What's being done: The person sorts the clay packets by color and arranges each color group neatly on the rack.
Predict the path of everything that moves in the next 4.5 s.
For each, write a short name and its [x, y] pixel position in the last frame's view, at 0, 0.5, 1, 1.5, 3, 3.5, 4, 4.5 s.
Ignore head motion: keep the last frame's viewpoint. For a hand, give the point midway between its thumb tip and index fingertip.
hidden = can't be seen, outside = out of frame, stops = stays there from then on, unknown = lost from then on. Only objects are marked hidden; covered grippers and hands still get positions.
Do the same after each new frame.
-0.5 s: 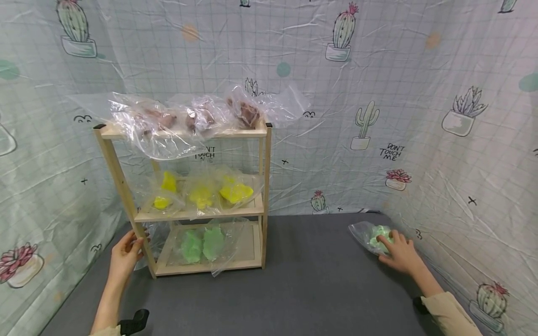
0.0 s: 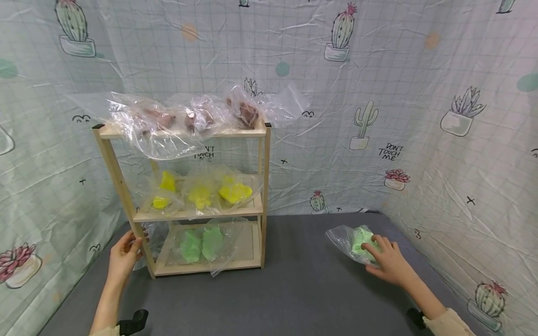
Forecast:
green clay packet in clear plastic: [362, 243] [339, 252] [317, 259] [286, 262] [242, 228] [246, 227] [247, 228] [245, 232]
right hand: [360, 257] [342, 269] [320, 280] [288, 284] [230, 240] [235, 231] [232, 239] [232, 248]

